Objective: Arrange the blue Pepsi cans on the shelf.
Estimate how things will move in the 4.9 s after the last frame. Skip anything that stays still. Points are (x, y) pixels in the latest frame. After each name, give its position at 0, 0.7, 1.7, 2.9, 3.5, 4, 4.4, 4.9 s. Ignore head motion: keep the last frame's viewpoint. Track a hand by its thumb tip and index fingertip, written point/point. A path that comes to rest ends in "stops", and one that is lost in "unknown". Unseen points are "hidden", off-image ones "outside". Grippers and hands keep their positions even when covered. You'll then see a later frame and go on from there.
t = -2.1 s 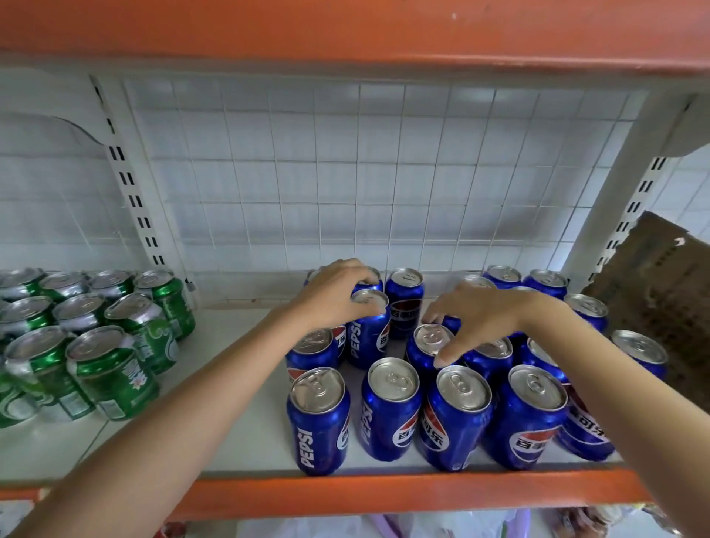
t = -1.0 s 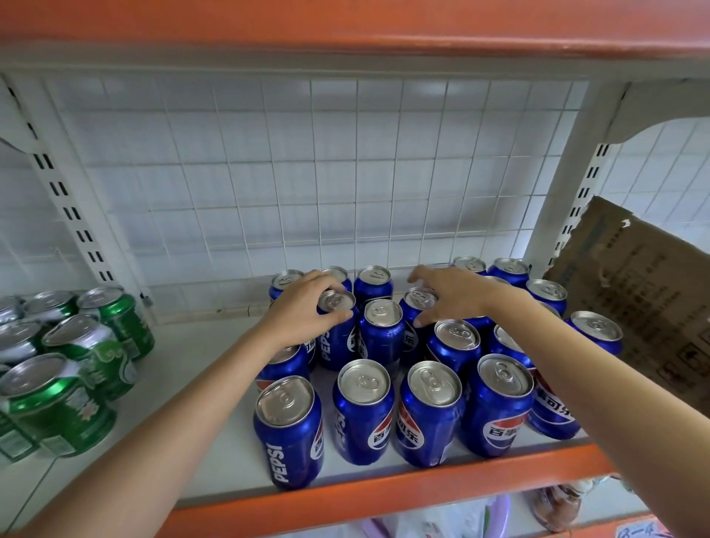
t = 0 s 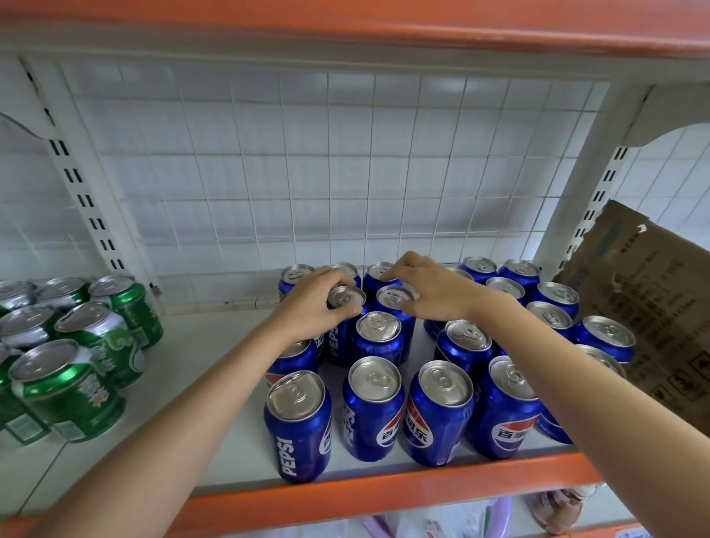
blue Pepsi can: (377, 336) (338, 348) (345, 346) stops
blue Pepsi can: (345, 322) hidden hidden hidden hidden hidden hidden (351, 301)
blue Pepsi can: (395, 313) hidden (417, 308) stops
blue Pepsi can: hidden (480, 313) (480, 313) (481, 303) (467, 305) (485, 305) (503, 305) (503, 305)
blue Pepsi can: (464, 346) (464, 346) (464, 346) (464, 346) (464, 346) (404, 340) (395, 347) (395, 347)
blue Pepsi can: (504, 292) (504, 292) (504, 292) (504, 292) (504, 292) (504, 292) (504, 292) (519, 302)
left hand: (359, 302)/(357, 284) (317, 273)/(327, 269) (402, 278)/(391, 256) (401, 286)/(394, 263) (399, 287)/(391, 262) (394, 289)/(391, 264) (398, 288)/(390, 265) (454, 283)/(436, 264)
right hand: (394, 305)/(375, 275) (320, 356)/(339, 323) (453, 279)/(458, 257) (464, 321)/(451, 295) (440, 303)/(439, 282) (396, 352)/(386, 317) (466, 286)/(460, 278) (496, 292)/(499, 275)

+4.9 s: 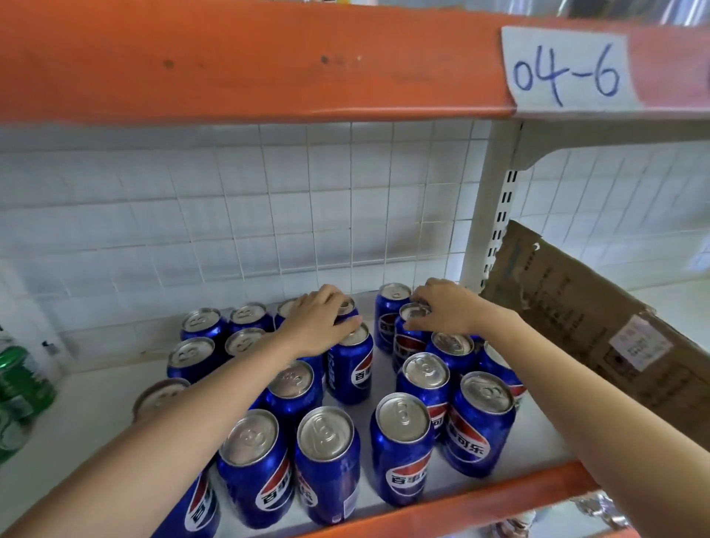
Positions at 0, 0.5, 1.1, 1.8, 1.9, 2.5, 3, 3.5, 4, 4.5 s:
blue Pepsi can: (189, 505) (189, 505) (189, 505) (189, 505) (189, 505) (189, 505) (189, 505) (189, 505) (178, 496) (156, 495)
blue Pepsi can: (255, 468) (255, 468) (255, 468) (255, 468) (255, 468) (255, 468) (255, 468) (255, 468) (253, 469) (204, 493)
blue Pepsi can: (402, 447) (402, 447) (402, 447) (402, 447) (402, 447) (402, 447) (416, 402) (393, 409) (405, 388) (405, 388)
blue Pepsi can: (425, 385) (425, 385) (425, 385) (425, 385) (414, 385) (348, 388) (349, 390) (346, 383) stops
blue Pepsi can: (413, 333) (390, 345) stops
blue Pepsi can: (392, 314) (392, 314) (391, 299) (377, 308) stops
left hand: (362, 315)/(350, 296) (359, 316)/(350, 297) (359, 316)/(351, 296) (358, 316)/(350, 299) (355, 315)/(351, 301) (314, 377)/(325, 357) (367, 387)/(359, 340) (310, 375)/(313, 362) (181, 476)/(184, 419) (169, 502)/(141, 423)
right hand: (403, 321)/(411, 302) (376, 341)/(379, 310) (374, 306)/(389, 284) (361, 362)/(361, 351) (373, 425)/(362, 386) (336, 399)/(319, 349) (403, 404)/(400, 347) (333, 397)/(326, 350) (223, 489)/(277, 432) (182, 514)/(214, 418)

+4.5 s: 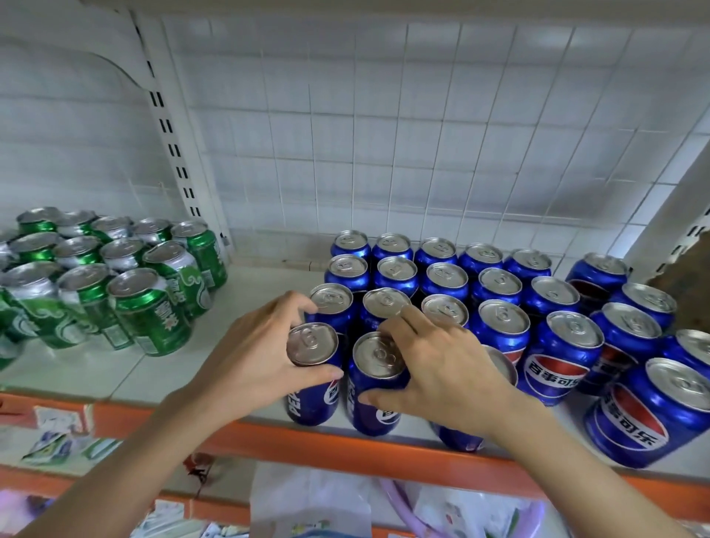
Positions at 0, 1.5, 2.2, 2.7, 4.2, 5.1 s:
blue Pepsi can: (313, 374) (309, 348) stops
blue Pepsi can: (376, 383) (407, 411) stops
blue Pepsi can: (472, 410) (439, 392) (442, 393) (438, 398) stops
blue Pepsi can: (646, 414) (647, 415) (504, 401) (508, 407) (492, 400) (492, 400)
blue Pepsi can: (597, 278) (597, 278) (597, 278) (597, 278) (619, 279) (682, 279)
blue Pepsi can: (621, 338) (621, 338) (621, 338) (621, 338) (621, 338) (610, 350)
blue Pepsi can: (690, 351) (690, 351) (690, 351) (677, 383) (567, 411) (567, 411)
left hand: (347, 380)/(324, 311) (498, 408)/(492, 336) (522, 408)/(500, 331) (591, 420)/(571, 345) (561, 268)/(541, 247) (560, 269)/(542, 251)
right hand: (358, 393)/(377, 325) (625, 388)/(657, 341) (497, 414)/(503, 336) (647, 372)/(682, 316) (589, 275)/(606, 252) (598, 341)/(598, 286)

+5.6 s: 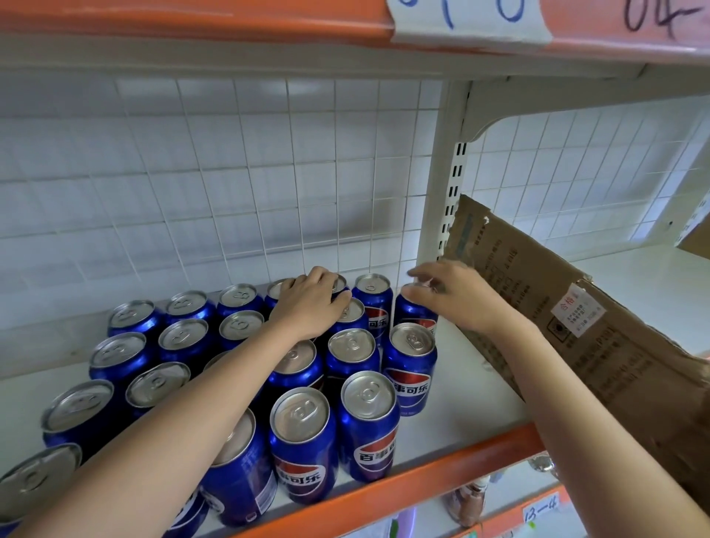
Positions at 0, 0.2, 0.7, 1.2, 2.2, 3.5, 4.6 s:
blue Pepsi can: (186, 516) (186, 516) (186, 516) (186, 516) (186, 516) (186, 516) (162, 485)
blue Pepsi can: (240, 471) (240, 471) (240, 471) (240, 471) (240, 471) (226, 466) (232, 483)
blue Pepsi can: (372, 302) (372, 302) (372, 302) (367, 282) stops
blue Pepsi can: (416, 308) (415, 307) (391, 310) stops
left hand: (349, 288)/(339, 274) (349, 287)/(339, 274) (350, 288)/(339, 272) (345, 287)/(339, 278) (349, 296)/(348, 284) (209, 486)/(237, 417) outside/(150, 446)
right hand: (400, 287)/(403, 266) (396, 304)/(409, 282) (373, 314)/(383, 285) (357, 286)/(371, 266) (384, 307)/(395, 285) (278, 458)/(304, 388) (372, 457)/(352, 393)

